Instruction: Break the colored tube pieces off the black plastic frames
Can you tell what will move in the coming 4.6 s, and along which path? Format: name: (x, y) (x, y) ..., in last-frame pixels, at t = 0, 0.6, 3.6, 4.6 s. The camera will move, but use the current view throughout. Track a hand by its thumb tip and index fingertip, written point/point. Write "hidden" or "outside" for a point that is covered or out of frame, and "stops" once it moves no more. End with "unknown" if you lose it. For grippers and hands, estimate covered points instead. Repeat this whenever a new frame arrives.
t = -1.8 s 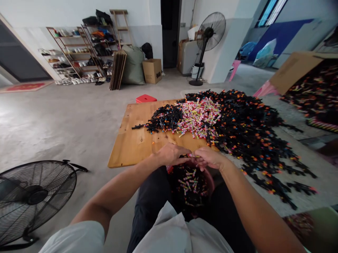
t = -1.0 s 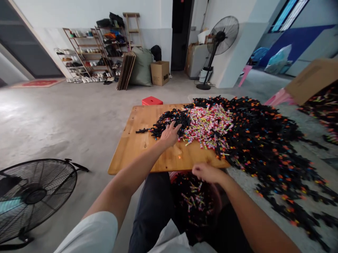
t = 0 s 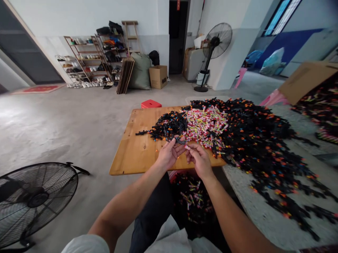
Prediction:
black plastic toy gun frame: (180, 141) (180, 144) (186, 160) (205, 184)
colored tube piece: (189, 148) (192, 150) (192, 160) (227, 191)
left hand: (176, 139)/(179, 137) (180, 141)/(181, 140) (187, 155)/(188, 154) (208, 189)/(212, 189)
right hand: (190, 149)/(189, 147) (194, 150)/(191, 148) (194, 160)/(192, 158) (230, 189)/(230, 192)

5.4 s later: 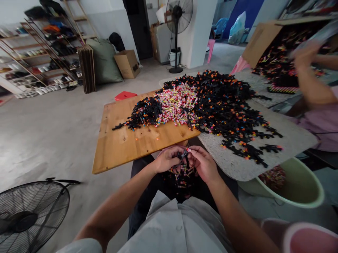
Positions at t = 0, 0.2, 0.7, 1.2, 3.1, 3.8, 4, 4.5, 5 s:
colored tube piece: hidden hidden hidden hidden (167, 123) (162, 136) (162, 136) (163, 138) (159, 142)
right hand: (191, 150)/(189, 149) (189, 151)/(187, 149) (188, 155)/(185, 152) (188, 156)/(183, 153) (165, 126)/(166, 130) (161, 137)/(161, 135) (161, 138)/(161, 135) (161, 140)/(159, 136) (161, 147)/(156, 141)

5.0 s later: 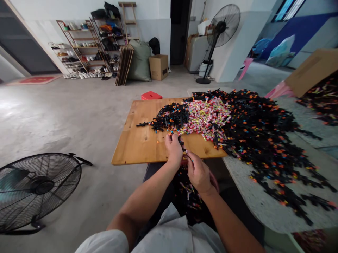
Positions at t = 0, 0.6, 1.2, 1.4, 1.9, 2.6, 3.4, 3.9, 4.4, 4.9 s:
black plastic toy gun frame: (181, 143) (183, 144) (184, 147) (184, 148) (188, 151) hidden hidden hidden hidden hidden
colored tube piece: (188, 154) (193, 159) (189, 159) (191, 161) (193, 165) hidden hidden hidden hidden hidden
black plastic toy gun frame: hidden hidden hidden hidden hidden hidden (173, 124) (183, 138) (187, 139) (187, 140)
colored tube piece: hidden hidden hidden hidden hidden hidden (198, 144) (189, 150) (196, 152) (194, 153)
left hand: (178, 134)/(176, 137) (179, 135)/(179, 138) (180, 138)/(179, 143) (180, 139)/(180, 144) (184, 142)/(183, 146) (179, 126)/(180, 123) (179, 123)/(177, 127) (186, 137)/(189, 141) (191, 142)/(195, 143) (191, 144)/(194, 143)
right hand: (189, 160)/(185, 152) (191, 160)/(188, 153) (192, 164)/(187, 158) (191, 163)/(189, 159) (194, 167)/(192, 164) (207, 146)/(205, 147) (196, 143)/(195, 145) (190, 152)/(187, 150) (196, 154)/(194, 150) (194, 156)/(192, 153)

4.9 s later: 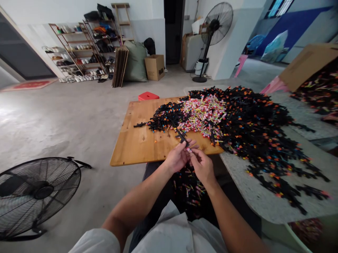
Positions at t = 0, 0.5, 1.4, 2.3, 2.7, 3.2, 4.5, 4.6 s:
black plastic toy gun frame: (183, 138) (181, 139) (182, 146) hidden hidden hidden hidden hidden
black plastic toy gun frame: hidden hidden hidden hidden (166, 130) (174, 136) stops
colored tube piece: hidden hidden hidden (178, 135) (184, 139) (180, 146) stops
left hand: (187, 142)/(190, 141) (186, 143)/(189, 140) (190, 159)/(191, 152) unknown
right hand: (191, 154)/(189, 151) (191, 154)/(189, 150) (197, 157)/(194, 155) (179, 139)/(177, 138) (181, 139)/(180, 140) (179, 148)/(177, 149) (179, 151)/(176, 145) (179, 151)/(176, 146)

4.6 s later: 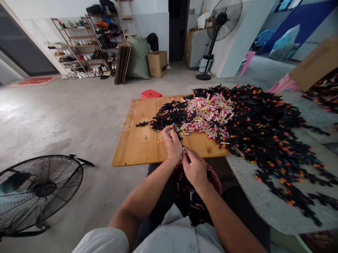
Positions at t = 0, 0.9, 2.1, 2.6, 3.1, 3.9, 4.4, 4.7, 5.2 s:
black plastic toy gun frame: hidden hidden hidden (176, 121) (191, 138) (196, 145) (198, 149) (197, 148) (195, 158)
colored tube piece: hidden hidden (198, 146) (199, 144) (201, 138) (207, 147) (209, 150) (208, 151) (204, 158)
left hand: (173, 130)/(171, 128) (181, 122)/(180, 121) (177, 127)/(184, 122) (180, 124)/(179, 123) (193, 148)/(197, 142) (202, 150)/(203, 152) (203, 153)/(203, 157) (204, 153)/(202, 158) (198, 162)/(199, 155)
right hand: (184, 154)/(181, 148) (193, 154)/(191, 157) (197, 144)/(197, 146) (200, 142)/(199, 142) (202, 139)/(199, 136) (208, 146)/(205, 146) (209, 145)/(208, 150) (208, 147)/(207, 151) (205, 154)/(205, 159)

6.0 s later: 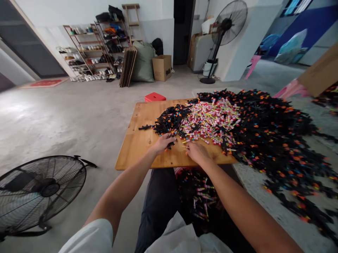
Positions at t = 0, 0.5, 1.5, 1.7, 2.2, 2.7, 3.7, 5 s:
black plastic toy gun frame: (171, 144) (183, 147) (189, 147) (189, 147) (190, 150) hidden hidden hidden
colored tube piece: (186, 147) (190, 149) (195, 157) (195, 158) (193, 160) hidden hidden hidden
black plastic toy gun frame: hidden hidden hidden hidden hidden hidden (169, 129) (178, 141)
colored tube piece: hidden hidden hidden hidden hidden hidden (186, 142) (188, 151)
left hand: (178, 138)/(175, 139) (187, 135)/(187, 140) (183, 132)/(185, 139) (183, 133)/(186, 140) (182, 134)/(184, 141) (178, 140)/(177, 140) (174, 125)/(173, 127) (181, 137)/(181, 139)
right hand: (188, 148)/(187, 147) (190, 151)/(189, 150) (196, 160)/(194, 156) (197, 159)/(193, 156) (194, 161)/(190, 162) (205, 181)/(203, 181) (186, 144)/(185, 141) (189, 151)/(186, 153)

